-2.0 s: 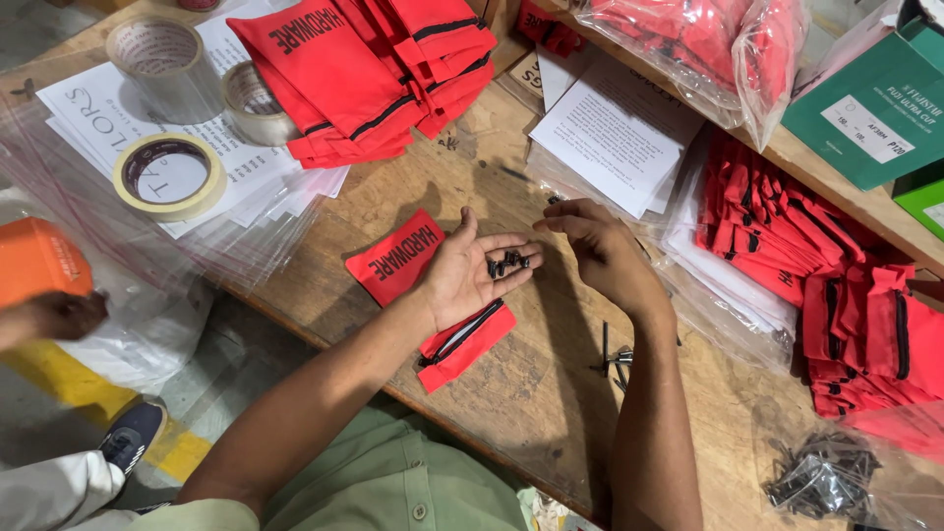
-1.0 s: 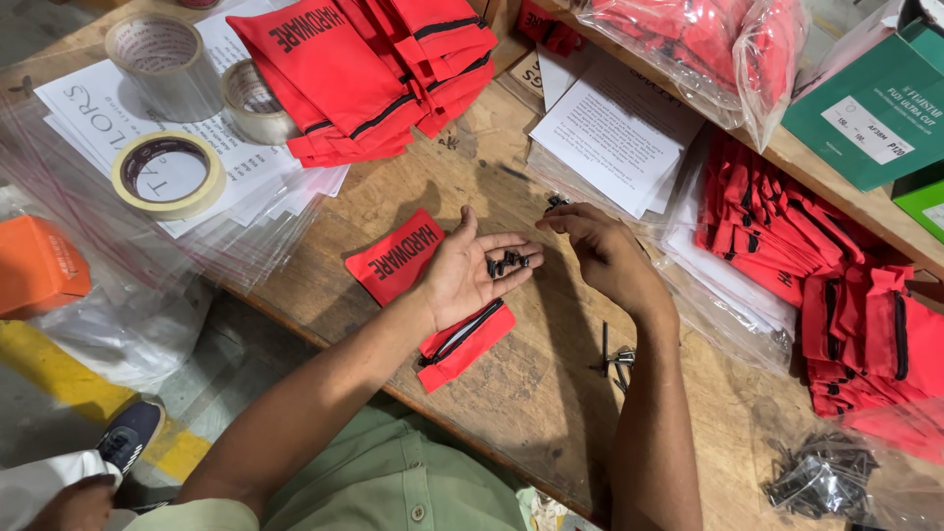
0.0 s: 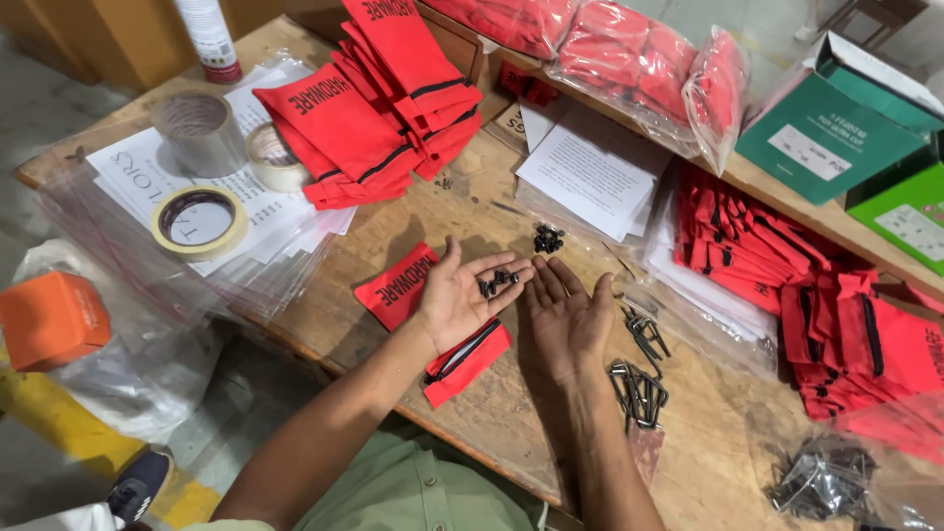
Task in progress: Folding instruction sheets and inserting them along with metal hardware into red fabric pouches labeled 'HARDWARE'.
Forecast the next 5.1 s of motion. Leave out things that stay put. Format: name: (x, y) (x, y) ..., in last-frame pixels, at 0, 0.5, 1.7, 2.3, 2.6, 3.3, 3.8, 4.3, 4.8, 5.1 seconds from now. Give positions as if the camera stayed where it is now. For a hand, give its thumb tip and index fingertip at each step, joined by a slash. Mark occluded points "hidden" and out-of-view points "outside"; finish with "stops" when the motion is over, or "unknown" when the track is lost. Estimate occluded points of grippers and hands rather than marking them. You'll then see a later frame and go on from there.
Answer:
red HARDWARE zip pouch: (429, 322) (429, 322) (429, 322) (423, 303) (437, 311) (434, 313) (447, 304) (451, 306) (460, 306) (445, 295)
handful of small black screws: (497, 282) (504, 279) (528, 313) (500, 337) (489, 330) hidden hidden hidden hidden hidden
left hand: (448, 234)/(510, 257) (448, 231)/(519, 251) (516, 300)/(505, 272) (467, 316)/(464, 307) (483, 316)/(486, 307) (445, 321)/(449, 306) (451, 361)/(464, 335) (462, 379)/(462, 346) (454, 379)/(448, 373) (428, 354)/(427, 343)
right hand: (613, 277)/(549, 259) (600, 280)/(529, 261) (573, 293)/(526, 288) (540, 300)/(487, 312) (552, 292)/(477, 300) (521, 303)/(457, 312) (505, 364)/(485, 347) (489, 365)/(474, 358) (523, 323)/(519, 317) (499, 320)/(516, 268)

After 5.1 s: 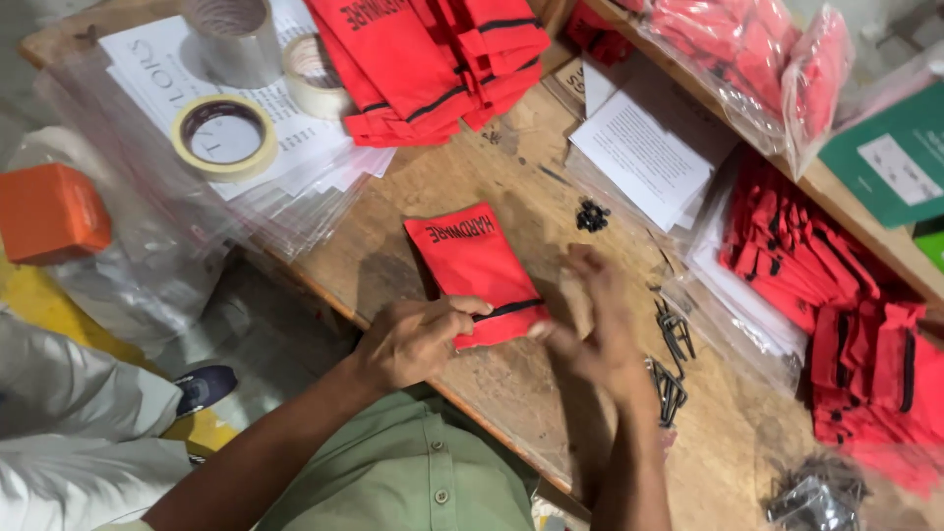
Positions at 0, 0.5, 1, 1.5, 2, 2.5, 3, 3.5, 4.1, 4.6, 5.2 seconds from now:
red HARDWARE zip pouch: (476, 274) (563, 130) outside (498, 11) stops
white printed instruction sheet: (652, 152) (652, 152) (652, 152) (652, 152) (652, 152) (652, 152) (663, 162) (481, 277) (468, 263) (463, 282) (458, 278)
left hand: (456, 336)/(459, 326) (471, 337)/(444, 317) (460, 312)/(447, 289) (469, 302)/(474, 278) (448, 297)/(452, 279) (478, 310)/(486, 286) (485, 313)/(489, 289) (409, 281)/(400, 246) (397, 292)/(387, 232) (428, 291)/(425, 256) (420, 283)/(428, 262)
right hand: (537, 313)/(565, 262) (594, 195)/(592, 185) (488, 146)/(490, 62) (610, 342)/(606, 313) (830, 319)/(841, 311) (637, 264)/(672, 208) (679, 223)/(679, 220) (412, 360)/(423, 337) (567, 277)/(561, 257) (532, 332)/(516, 280) (482, 369)/(446, 311)

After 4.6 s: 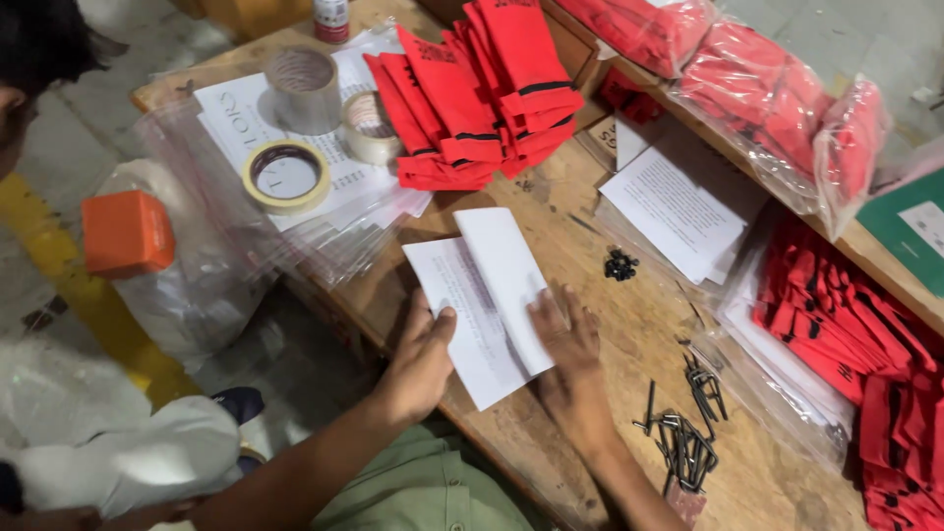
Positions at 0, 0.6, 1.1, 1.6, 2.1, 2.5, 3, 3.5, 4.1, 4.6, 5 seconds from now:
left hand: (450, 313)/(449, 279) (443, 305)/(452, 285) (442, 308)/(444, 280) (439, 308)/(442, 279) (433, 287)/(408, 231) (442, 289)/(434, 241) (452, 306)/(449, 246) (457, 303)/(447, 247) (470, 324)/(505, 295) (473, 312)/(499, 288) (472, 315)/(497, 290)
right hand: (547, 359)/(535, 308) (496, 392)/(466, 333) (500, 396)/(470, 342) (505, 403)/(478, 340) (508, 419)/(480, 352) (507, 419)/(488, 346) (521, 366)/(529, 320) (525, 356)/(530, 315) (527, 355)/(531, 309) (509, 256)/(496, 218) (567, 347)/(550, 299)

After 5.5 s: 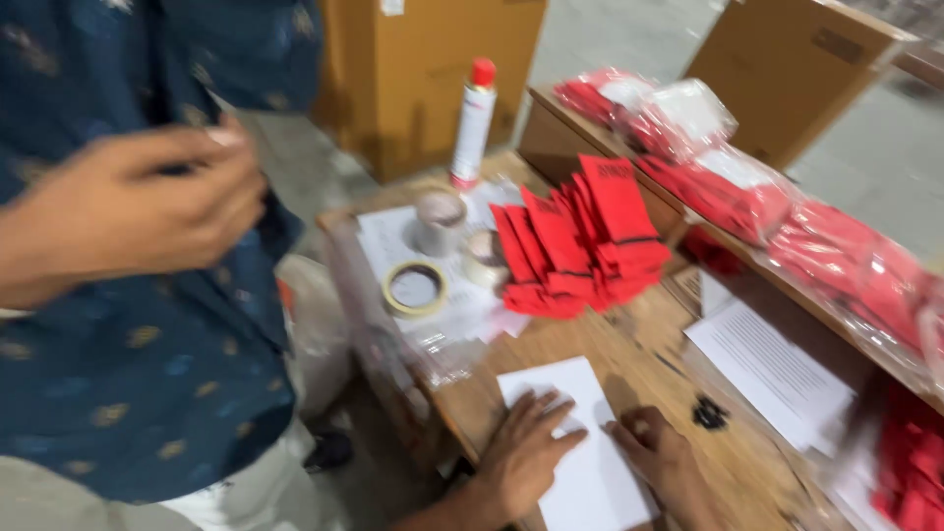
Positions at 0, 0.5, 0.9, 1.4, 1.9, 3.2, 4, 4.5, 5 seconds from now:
white printed instruction sheet: (578, 442) (574, 435) (581, 397) (563, 414) stops
left hand: (548, 459)/(581, 433) (547, 457)/(577, 441) (558, 509)/(574, 474) (517, 489)/(549, 472) (539, 470)/(547, 458) (535, 465)/(538, 462) (526, 468)/(544, 460) (541, 462)/(546, 456) (553, 466)/(547, 457)
right hand: (614, 427)/(626, 424) (606, 417)/(603, 419) (617, 438)/(610, 428) (601, 472)/(591, 421) (576, 492)/(555, 440) (553, 500)/(544, 443) (582, 505)/(561, 480) (582, 507)/(558, 476) (576, 503)/(553, 476)

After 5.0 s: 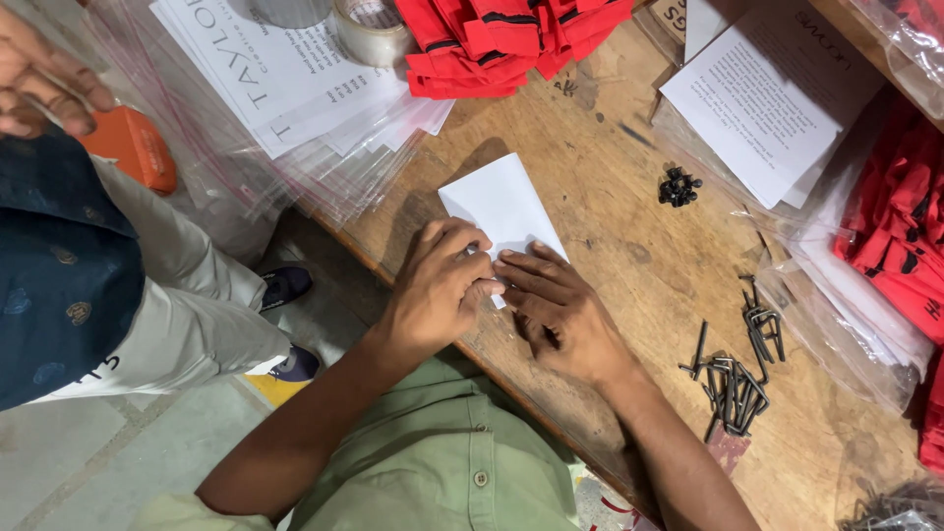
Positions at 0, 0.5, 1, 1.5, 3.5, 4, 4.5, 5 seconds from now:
white printed instruction sheet: (503, 226) (499, 223) (499, 228) (491, 221) (519, 192) (520, 210) (511, 245) (510, 239)
left hand: (496, 283)/(487, 275) (483, 286)/(524, 264) (471, 288)/(548, 245) (474, 278)/(552, 253) (503, 183)/(501, 153) (508, 194)/(510, 156) (477, 213)/(489, 160) (463, 196)/(483, 185)
right hand: (525, 314)/(497, 293) (583, 282)/(569, 266) (565, 321)/(561, 274) (588, 291)/(595, 259) unknown

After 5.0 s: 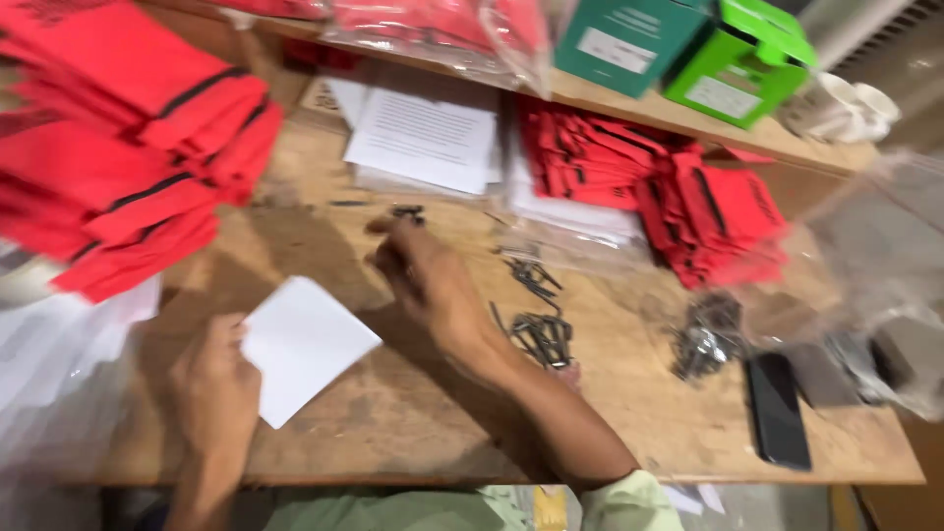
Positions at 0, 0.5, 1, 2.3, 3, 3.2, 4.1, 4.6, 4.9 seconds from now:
white printed instruction sheet: (305, 348) (320, 335) (292, 312) (398, 379) (386, 366) (396, 361) (380, 341) (368, 354) (371, 358)
red HARDWARE zip pouch: (733, 202) (745, 204) (740, 142) (210, 369) (209, 365) (202, 363) (225, 356) (227, 362) (228, 366)
left hand: (236, 345)/(245, 325) (259, 321)/(261, 311) (215, 324)/(215, 311) (299, 379)/(289, 372) (280, 388)/(293, 369) (290, 383)/(281, 363) (301, 388)/(311, 373) (310, 385)/(308, 367) (320, 391)/(315, 366)
right hand: (378, 264)/(379, 234) (692, 213)/(716, 207) (747, 152)/(752, 155) (418, 361)/(403, 284) (412, 353)/(394, 347) (415, 350)/(398, 346) (408, 338)/(393, 333) (404, 353)/(388, 329) (403, 354)/(389, 331)

